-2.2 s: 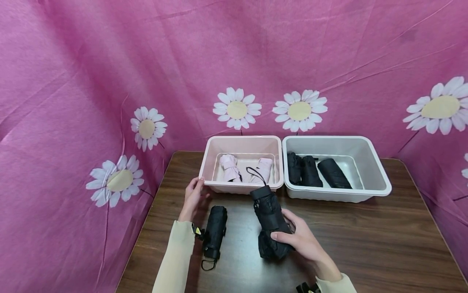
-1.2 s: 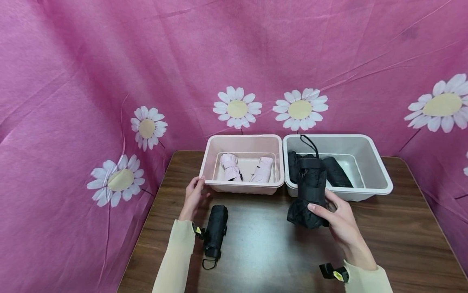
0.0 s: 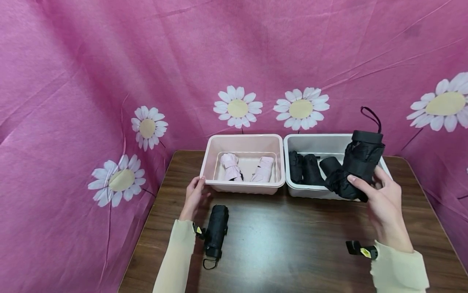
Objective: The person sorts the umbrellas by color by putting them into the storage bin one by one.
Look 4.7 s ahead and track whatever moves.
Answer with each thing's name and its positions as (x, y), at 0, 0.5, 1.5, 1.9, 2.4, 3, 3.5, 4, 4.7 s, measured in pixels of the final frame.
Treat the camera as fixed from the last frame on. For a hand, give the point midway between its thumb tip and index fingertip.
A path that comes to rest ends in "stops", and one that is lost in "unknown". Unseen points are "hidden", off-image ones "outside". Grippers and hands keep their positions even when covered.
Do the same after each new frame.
loosely folded black umbrella: (360, 166) (365, 162) (361, 162) (359, 161) (336, 169) stops
right hand: (362, 170) (367, 166) (366, 166) (366, 165) (369, 163) (361, 168) (353, 168) (326, 174) (271, 203)

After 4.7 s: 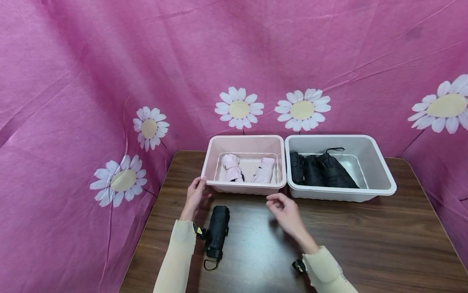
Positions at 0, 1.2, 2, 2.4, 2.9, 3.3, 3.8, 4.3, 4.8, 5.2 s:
tightly rolled black umbrella: (217, 233) (217, 232) (218, 233) (220, 232) (235, 238) (245, 238) (257, 243) (258, 244) (261, 243) (259, 238)
right hand: (272, 204) (221, 252) (218, 250) (221, 250) (231, 252) (243, 248) (255, 250) (261, 247) (264, 246) (265, 239)

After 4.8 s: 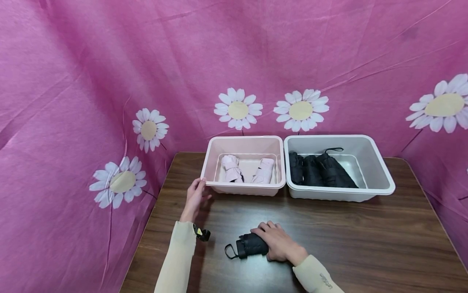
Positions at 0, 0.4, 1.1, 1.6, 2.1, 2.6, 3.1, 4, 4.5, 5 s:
tightly rolled black umbrella: (260, 243) (259, 238) (258, 221) (271, 208) (287, 195) (305, 183) (329, 173) (360, 161) (362, 158) hidden
right hand: (264, 246) (264, 240) (268, 225) (281, 212) (297, 199) (315, 187) (337, 178) (370, 167) (373, 165) unknown

